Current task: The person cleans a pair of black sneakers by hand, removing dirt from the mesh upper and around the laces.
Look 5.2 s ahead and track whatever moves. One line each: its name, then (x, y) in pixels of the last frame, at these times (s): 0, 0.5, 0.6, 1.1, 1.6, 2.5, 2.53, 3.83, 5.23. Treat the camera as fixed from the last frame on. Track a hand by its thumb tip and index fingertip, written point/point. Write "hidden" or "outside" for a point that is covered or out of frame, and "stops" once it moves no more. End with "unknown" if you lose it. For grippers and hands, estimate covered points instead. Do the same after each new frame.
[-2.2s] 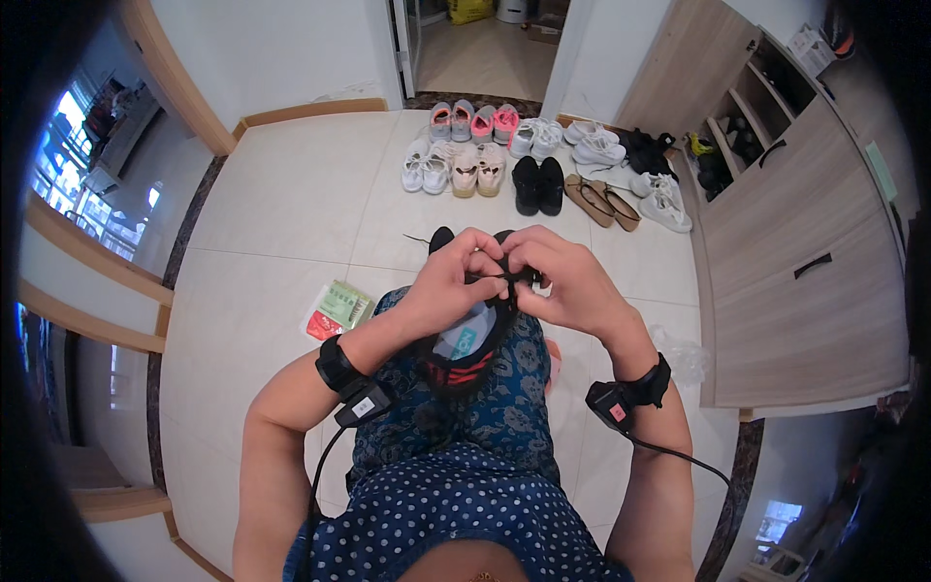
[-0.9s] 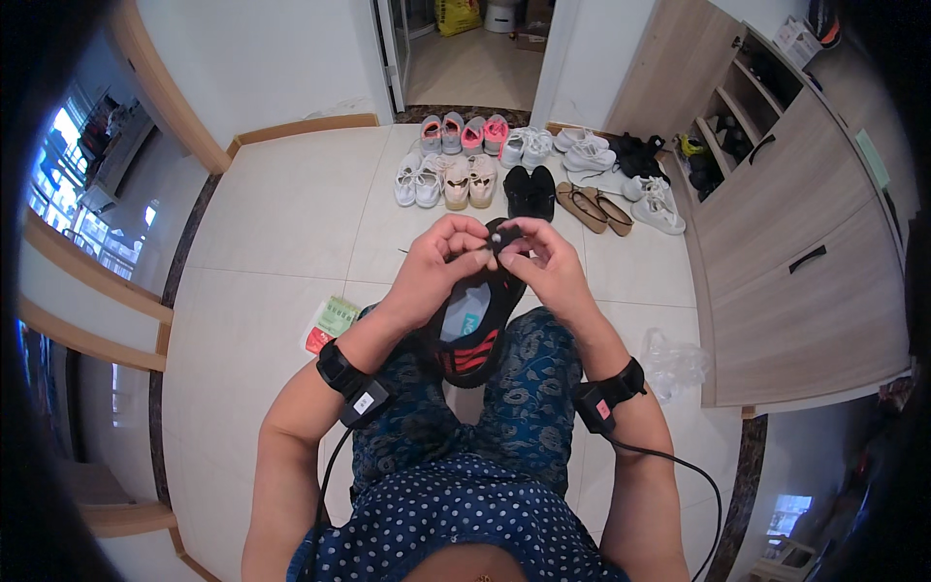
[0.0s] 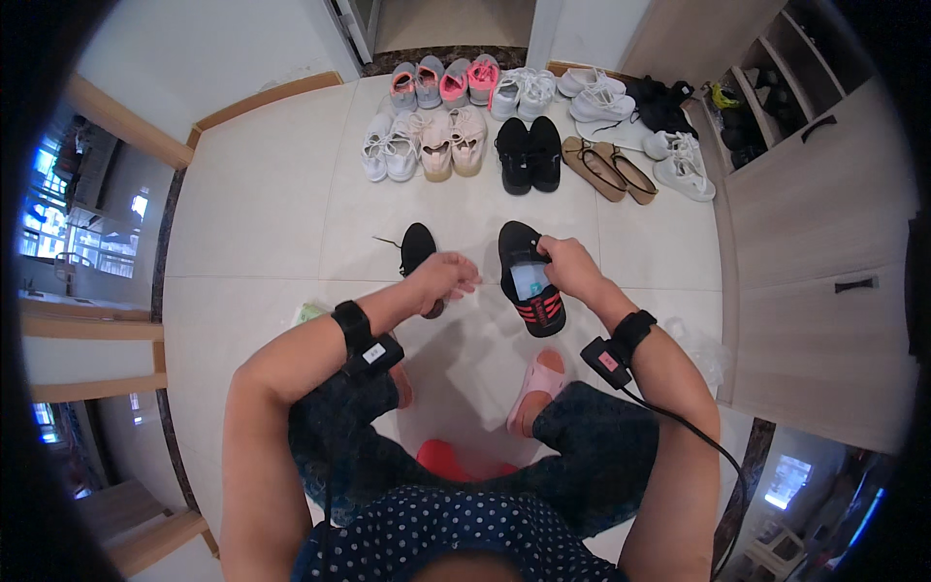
black sneaker with red stripes: (528, 276) (509, 270) stops
green packet: (308, 313) (308, 313) (308, 313) (308, 313) (308, 313) (308, 313) (308, 313) (333, 340) hidden
clear plastic bag with red item: (304, 352) (304, 352) (304, 352) (304, 352) (304, 352) (304, 352) (304, 352) (315, 352) (274, 397)
left hand: (475, 274)/(474, 272) (466, 286)/(468, 287) (461, 288)/(462, 288) (376, 254)/(380, 256) (223, 323)/(229, 318) (222, 384)/(228, 383) (231, 384)/(237, 384) (317, 358)/(315, 359) (283, 414)/(271, 427)
right hand: (550, 265)/(540, 251) (529, 279)/(522, 264) (529, 274)/(527, 254) (401, 265)/(393, 254) (278, 313)/(279, 306) (235, 367)/(237, 355) (238, 366)/(242, 355) (342, 344)/(357, 325) (311, 372)/(314, 360)

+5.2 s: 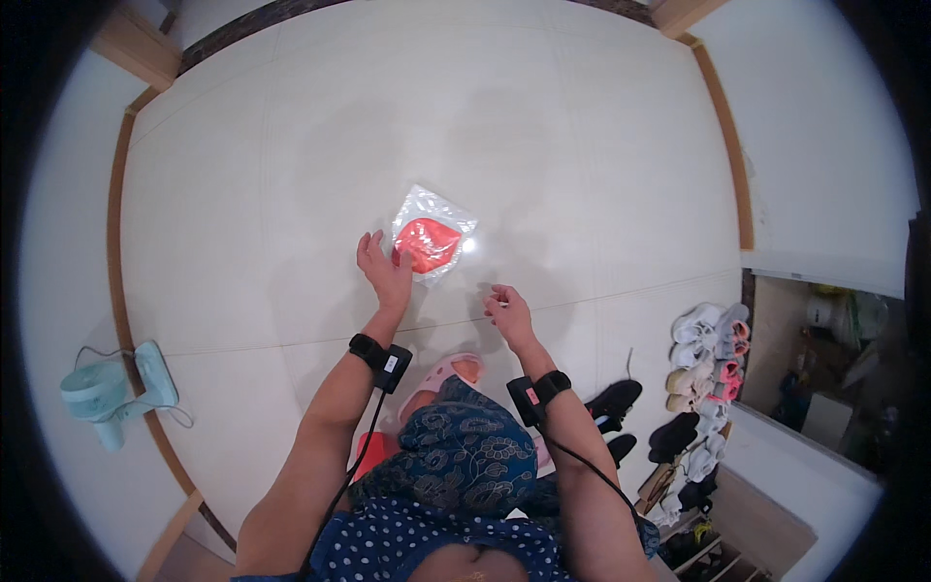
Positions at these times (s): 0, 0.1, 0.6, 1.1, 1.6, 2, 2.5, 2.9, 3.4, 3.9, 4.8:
black sneaker with red stripes: (620, 448) (620, 448) (620, 448) (620, 448) (620, 448) (620, 448) (595, 440) (608, 462) (626, 508) (650, 581) (650, 581)
black sneaker with red stripes: (612, 403) (612, 403) (612, 403) (612, 403) (612, 403) (612, 403) (602, 384) (611, 430) (684, 546) outside (696, 539)
left hand: (407, 253)/(379, 233) (432, 245)/(412, 222) (692, 352)/(694, 339) (695, 528)/(695, 521) (658, 526)/(657, 516) (625, 440)/(620, 438) (569, 403)/(568, 382) (581, 436)/(584, 424) (637, 547)/(646, 537) (710, 567)/(709, 569) (682, 535)/(665, 532)
right hand: (485, 300)/(492, 289) (505, 299)/(513, 286) (672, 388)/(678, 369) (676, 533)/(685, 520) (648, 526)/(652, 517) (601, 476)/(601, 472) (569, 454)/(573, 450) (586, 466)/(593, 465) (681, 540)/(683, 522) outside/(688, 567) outside

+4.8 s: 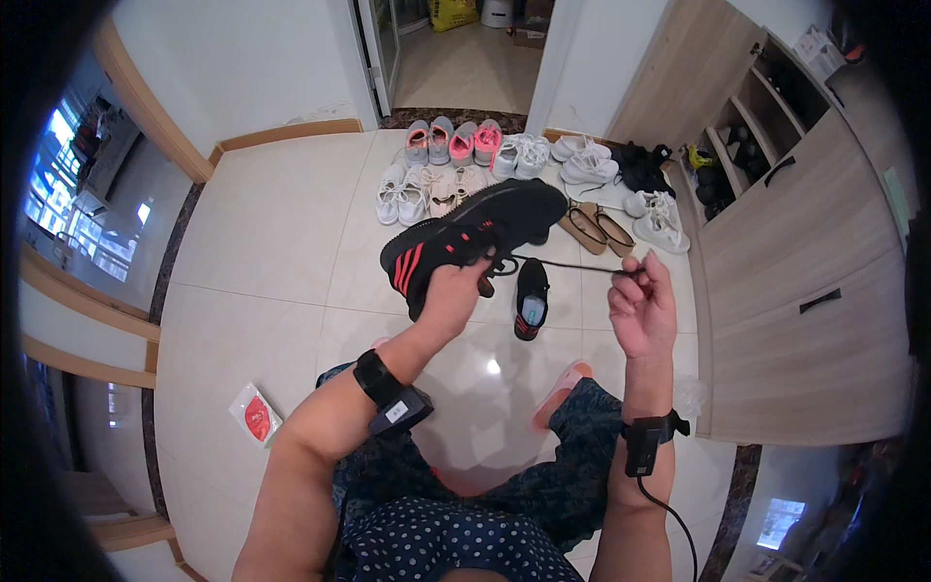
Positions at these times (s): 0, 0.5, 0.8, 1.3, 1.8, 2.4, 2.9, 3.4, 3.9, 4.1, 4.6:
black sneaker with red stripes: (473, 237) (483, 297) (479, 300) (498, 284) (476, 264) (493, 264) stops
left hand: (487, 253)/(491, 275) (524, 322)/(527, 300) (525, 329)/(530, 312) (502, 292)/(512, 287) (457, 248)/(475, 242) (500, 274)/(506, 262) (499, 274)/(504, 271) (501, 281)/(502, 293) (502, 282)/(499, 300) (503, 281)/(502, 298) (505, 284)/(510, 284)
right hand: (650, 259)/(644, 272) (536, 256)/(535, 248) (519, 267)/(521, 258) (568, 251)/(564, 236) (589, 262)/(585, 251) (528, 279)/(525, 265) (548, 271)/(544, 258) (545, 276)/(547, 265) (547, 276)/(549, 265) unknown

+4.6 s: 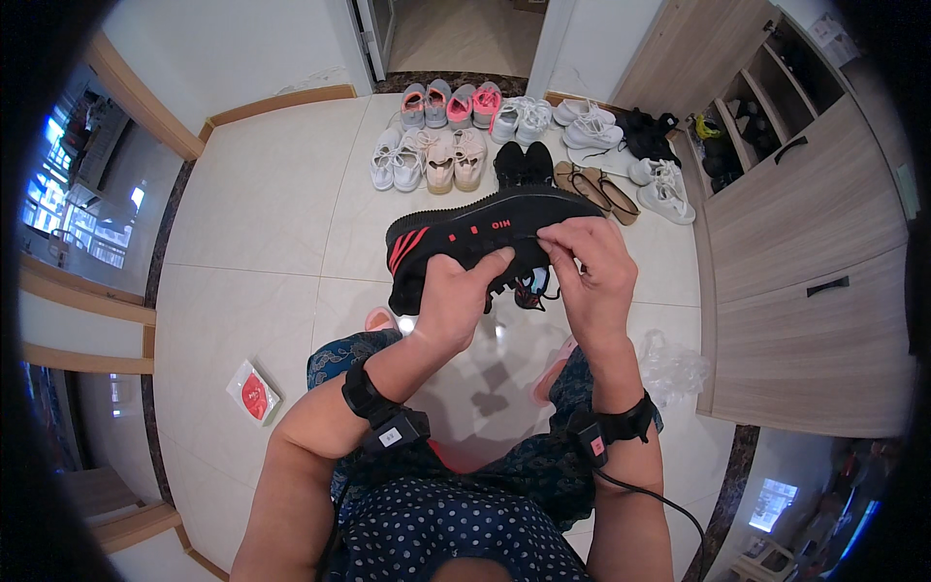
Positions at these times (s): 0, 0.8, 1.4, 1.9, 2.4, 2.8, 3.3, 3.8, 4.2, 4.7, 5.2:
left hand: (508, 252)/(513, 251) (511, 262)/(517, 252) (508, 256)/(513, 257) (463, 229)/(475, 221) (467, 231)/(485, 221) (485, 249)/(502, 243) (449, 215)/(482, 208) (452, 218)/(484, 214) (452, 218)/(485, 213) (460, 220)/(492, 214) (466, 222)/(498, 215)
right hand: (548, 247)/(550, 234) (537, 257)/(534, 234) (534, 255)/(534, 241) (503, 337)/(494, 335) (500, 320)/(493, 310) (524, 265)/(528, 251) (555, 255)/(554, 244) (555, 256)/(555, 245) (553, 260)/(552, 246) (554, 267)/(554, 253) (550, 269)/(552, 258)

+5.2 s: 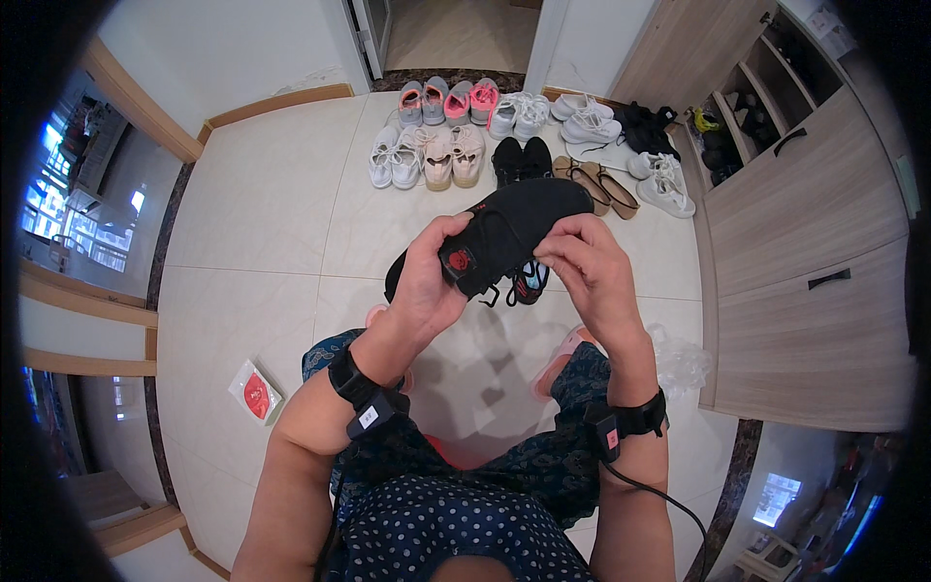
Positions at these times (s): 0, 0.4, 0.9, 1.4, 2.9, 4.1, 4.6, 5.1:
black sneaker with red stripes: (500, 234) (502, 235) (497, 231) (491, 229) (459, 196) (503, 240) stops
left hand: (461, 216)/(494, 209) (464, 219)/(496, 212) (462, 218)/(490, 214) (451, 220)/(478, 217) (446, 205)/(459, 189) (496, 249)/(504, 241) (490, 240)/(505, 237) (473, 232)/(502, 231)
right hand: (546, 263)/(548, 251) (538, 276)/(536, 259) (533, 269)/(529, 255) (528, 271)/(519, 246) (613, 346)/(616, 344) (535, 253)/(527, 234) (534, 254)/(534, 237) (539, 251)/(541, 237)

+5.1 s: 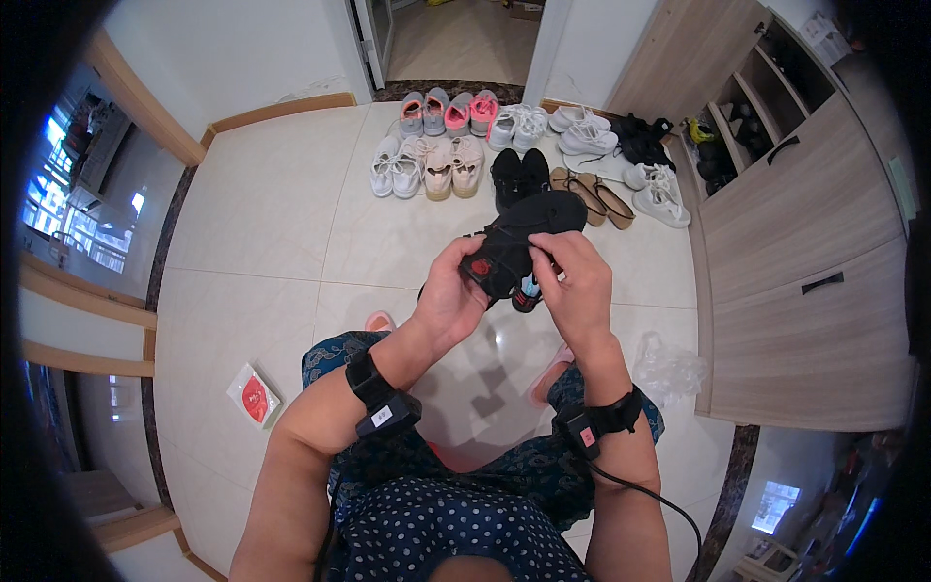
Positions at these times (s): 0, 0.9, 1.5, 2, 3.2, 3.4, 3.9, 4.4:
black sneaker with red stripes: (508, 244) (504, 238) (505, 233) (445, 175) (430, 163) (424, 162) (398, 194) (399, 196)
left hand: (474, 239)/(501, 238) (487, 243)/(497, 244) (492, 238)/(509, 236) (409, 189)/(440, 171) (385, 176)/(418, 152) (384, 172)/(413, 151) (379, 184)/(402, 162) (381, 184)/(402, 163)
right hand: (536, 256)/(539, 243) (533, 261)/(536, 251) (535, 247)/(539, 236) (481, 323)/(478, 315) (479, 340)/(477, 332) (513, 325)/(505, 311) (532, 471)/(523, 477) (563, 398)/(556, 415)

